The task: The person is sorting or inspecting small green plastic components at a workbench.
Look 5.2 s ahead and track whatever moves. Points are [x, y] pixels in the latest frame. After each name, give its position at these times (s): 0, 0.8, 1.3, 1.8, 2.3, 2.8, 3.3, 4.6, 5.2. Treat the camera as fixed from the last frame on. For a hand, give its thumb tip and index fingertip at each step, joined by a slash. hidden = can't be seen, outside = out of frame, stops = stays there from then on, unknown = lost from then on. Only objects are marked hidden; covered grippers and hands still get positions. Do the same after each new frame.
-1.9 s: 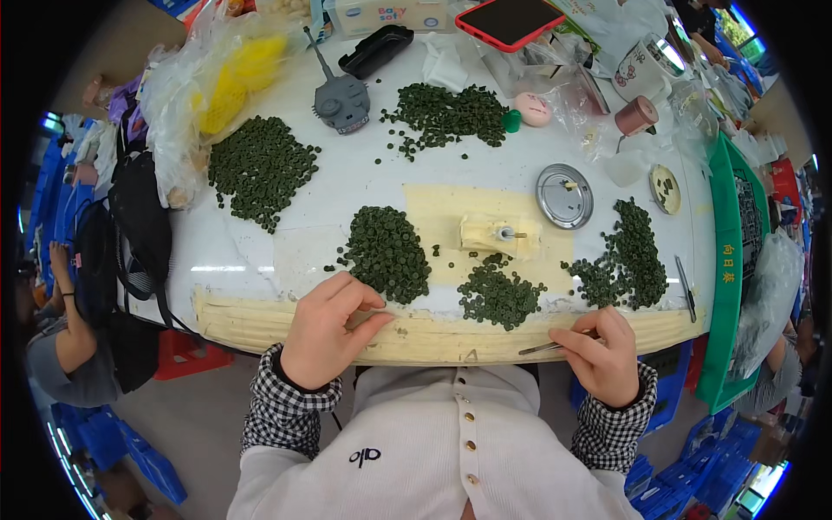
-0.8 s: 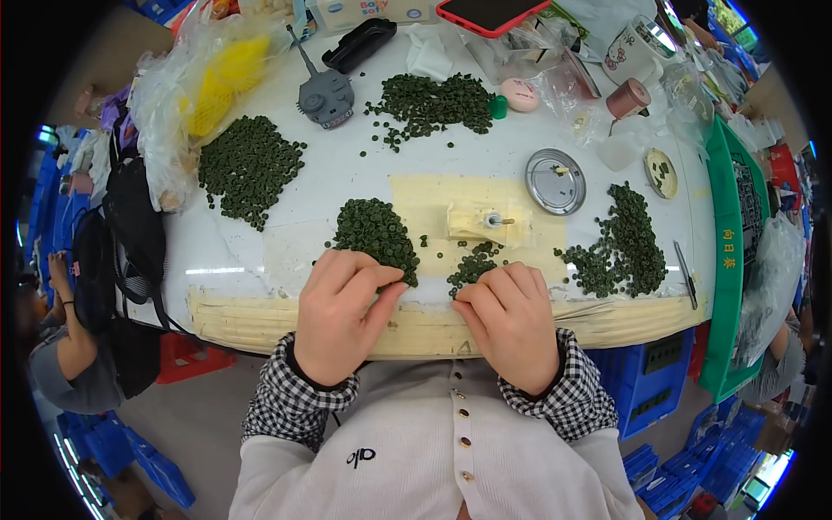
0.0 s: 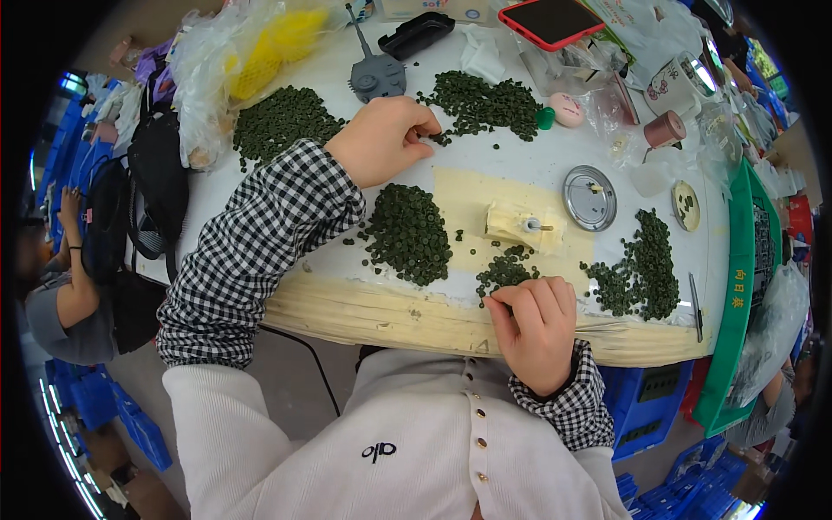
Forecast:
pinch of green plastic wheels: [425, 136] [449, 140] [394, 145] [424, 226] [391, 241] [440, 269] [463, 279] [479, 294] [483, 294]
left hand: [426, 148]/[431, 130] [437, 147]/[445, 139] [374, 133]/[393, 131] [404, 219]/[426, 214] [374, 243]/[398, 221] [425, 268]/[447, 257] [447, 280]/[467, 265] [469, 304]/[480, 281] [473, 302]/[482, 287]
right hand: [493, 302]/[503, 295] [487, 308]/[499, 301] [492, 309]/[504, 304] [517, 311]/[529, 302] [483, 304]/[495, 296] [503, 308]/[502, 293] [510, 314]/[503, 295] [508, 311]/[509, 297] [493, 306]/[498, 290]

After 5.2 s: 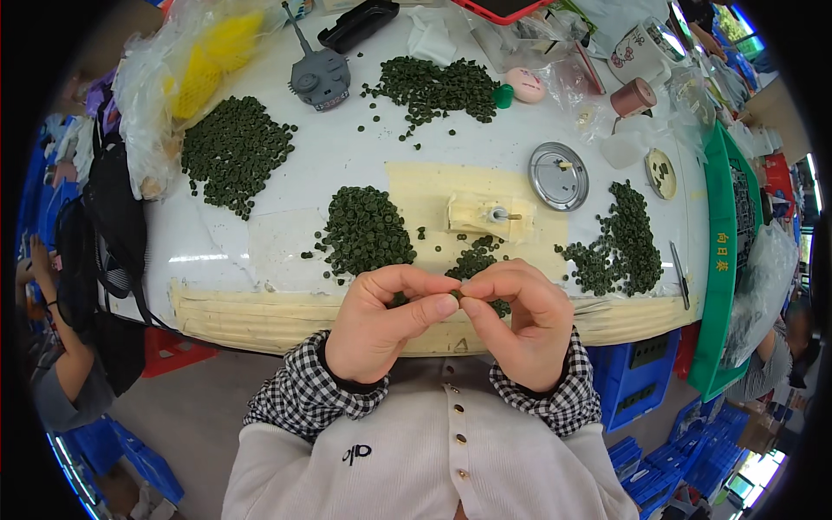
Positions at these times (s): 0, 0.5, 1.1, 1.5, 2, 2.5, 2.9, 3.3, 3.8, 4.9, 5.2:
pinch of green plastic wheels: [454, 295] [459, 309] [461, 300] [462, 307] [460, 304] [413, 283] [325, 257] [342, 270] [375, 284] [410, 286] [421, 294]
left hand: [444, 305]/[452, 287] [450, 319]/[455, 300] [451, 304]/[459, 301] [450, 310]/[458, 307] [446, 312]/[451, 300] [399, 282]/[410, 286] [318, 262]/[332, 264] [329, 270]/[358, 256] [361, 278]/[397, 268] [395, 282]/[426, 268] [406, 294]/[429, 281]
right hand: [467, 305]/[469, 289] [468, 317]/[473, 302] [471, 310]/[478, 297] [470, 315]/[480, 301] [472, 312]/[471, 297] [477, 301]/[484, 284] [462, 299]/[470, 291] [461, 294]/[466, 285] [451, 285]/[462, 278] [475, 297]/[468, 282] [474, 304]/[469, 290]

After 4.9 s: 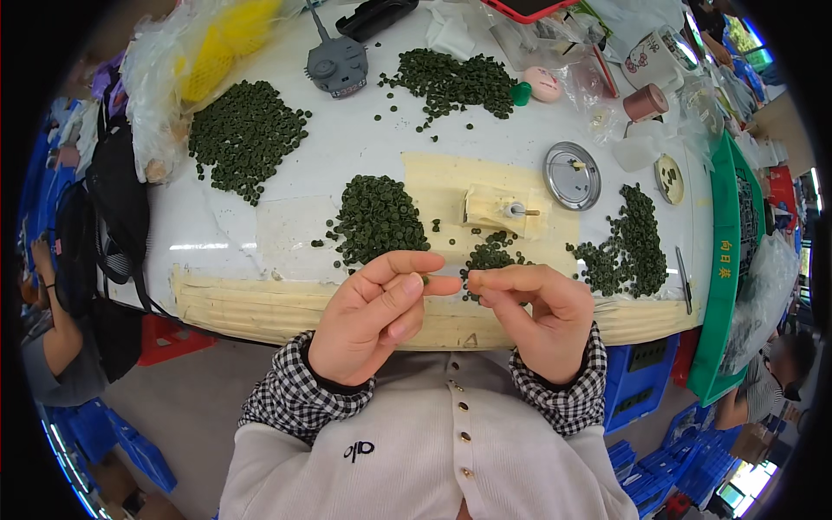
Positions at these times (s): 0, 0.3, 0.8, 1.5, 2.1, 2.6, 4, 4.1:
pinch of green plastic wheels: [424, 278] [434, 286] [447, 293] [454, 298] [455, 288] [455, 279] [399, 255] [400, 255]
small green plastic ring: [468, 282] [474, 295] [473, 298] [469, 291] [460, 291] [459, 282] hidden hidden
left hand: [409, 274]/[440, 260] [419, 286]/[443, 274] [432, 299]/[452, 278] [440, 301]/[452, 289] [437, 284]/[453, 303] [438, 278]/[454, 293] [380, 246]/[400, 268] [381, 246]/[401, 269]
right hand: [488, 292]/[482, 277] [487, 299]/[483, 284] [484, 303]/[481, 287] [476, 297]/[475, 281] [470, 308]/[465, 295] [474, 302]/[467, 287] [483, 283]/[487, 274] [490, 282]/[494, 276]

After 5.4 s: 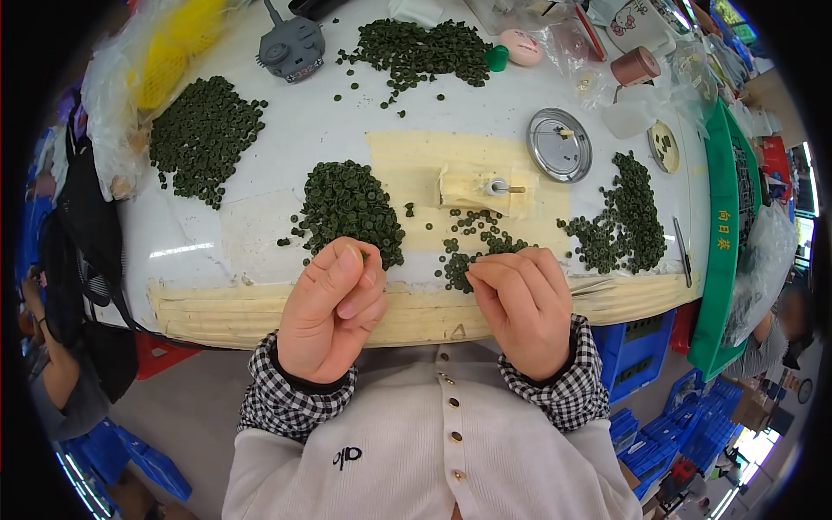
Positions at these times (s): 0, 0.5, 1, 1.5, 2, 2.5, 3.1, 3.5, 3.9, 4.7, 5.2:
pinch of green plastic wheels: [360, 252] [364, 255] [383, 264] [381, 262] [378, 264] [378, 264] [376, 265] [375, 265] [370, 268] [389, 268] [386, 271]
small pile of green plastic rings: [478, 253] [478, 253] [478, 253] [471, 252] [465, 260] [469, 263] [478, 268] [478, 269] [494, 265] [473, 272] [473, 272]
left hand: [342, 251]/[366, 255] [346, 252]/[369, 259] [365, 262]/[389, 259] [363, 255]/[377, 278] [362, 263]/[385, 263] [358, 256]/[373, 274] unknown
right hand: [489, 286]/[482, 264] [490, 280]/[484, 260] [485, 275]/[486, 255] [471, 278]/[464, 257] [476, 284]/[475, 242] [473, 287]/[486, 234] [484, 290]/[502, 234] [484, 301]/[499, 244] [453, 294]/[458, 249] [516, 269]/[513, 251] [491, 271]/[492, 261]

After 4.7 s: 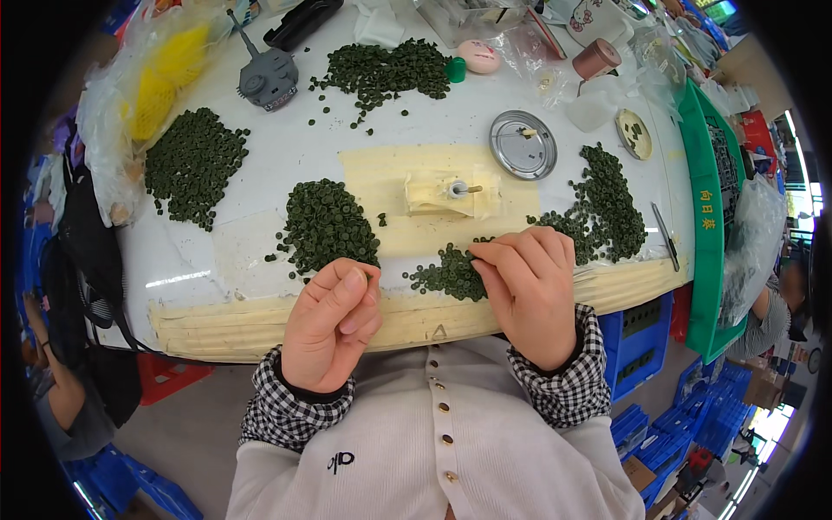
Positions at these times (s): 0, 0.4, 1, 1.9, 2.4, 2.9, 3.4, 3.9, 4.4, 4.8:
pinch of green plastic wheels: [365, 274] [363, 277] [384, 273] [419, 267] [427, 272] [423, 267] [422, 262] [427, 268] [410, 263] [430, 267]
small green plastic ring: hidden [442, 253] [445, 257] [438, 265] [440, 261] [442, 263] [442, 256] [441, 261] [438, 274] [434, 267]
right hand: [490, 268]/[484, 250] [466, 272]/[465, 262] [470, 273]/[474, 268] [456, 282]/[455, 266] [459, 274]/[457, 257] [455, 273]/[457, 258] [454, 264]/[455, 248] [457, 274]/[457, 258] [455, 279]/[459, 268] [447, 287]/[445, 263]

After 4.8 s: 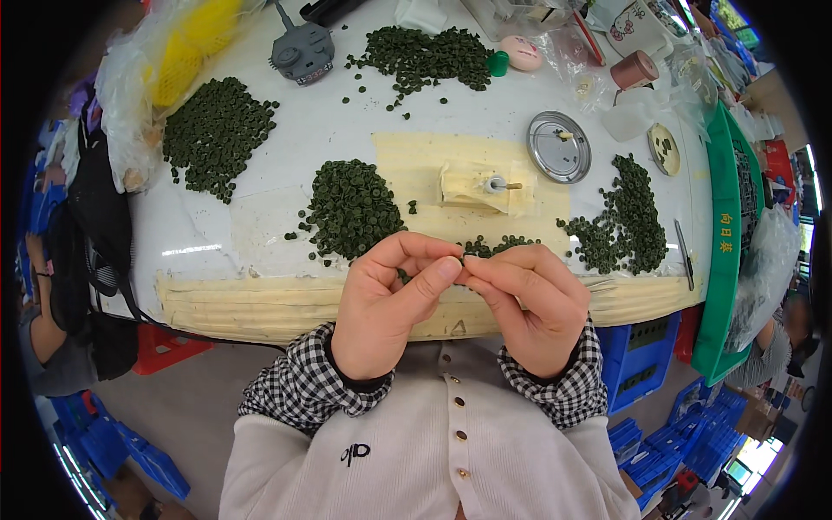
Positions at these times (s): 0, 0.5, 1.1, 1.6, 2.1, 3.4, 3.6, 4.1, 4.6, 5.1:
left hand: [445, 266]/[452, 253] [447, 273]/[452, 257] [447, 284]/[445, 266] [443, 270]/[437, 255] [440, 269]/[434, 254] [447, 268]/[438, 255] [450, 270]/[443, 256] [444, 262]/[445, 244] [434, 263]/[442, 244] [432, 264]/[445, 246]
right hand: [473, 283]/[475, 258] [460, 283]/[471, 252] [456, 290]/[475, 271] [466, 277]/[470, 257] [469, 276]/[468, 254] [468, 263]/[474, 250] [478, 264]/[486, 254] [482, 265]/[485, 256] [479, 269]/[482, 256] [479, 275]/[483, 260]

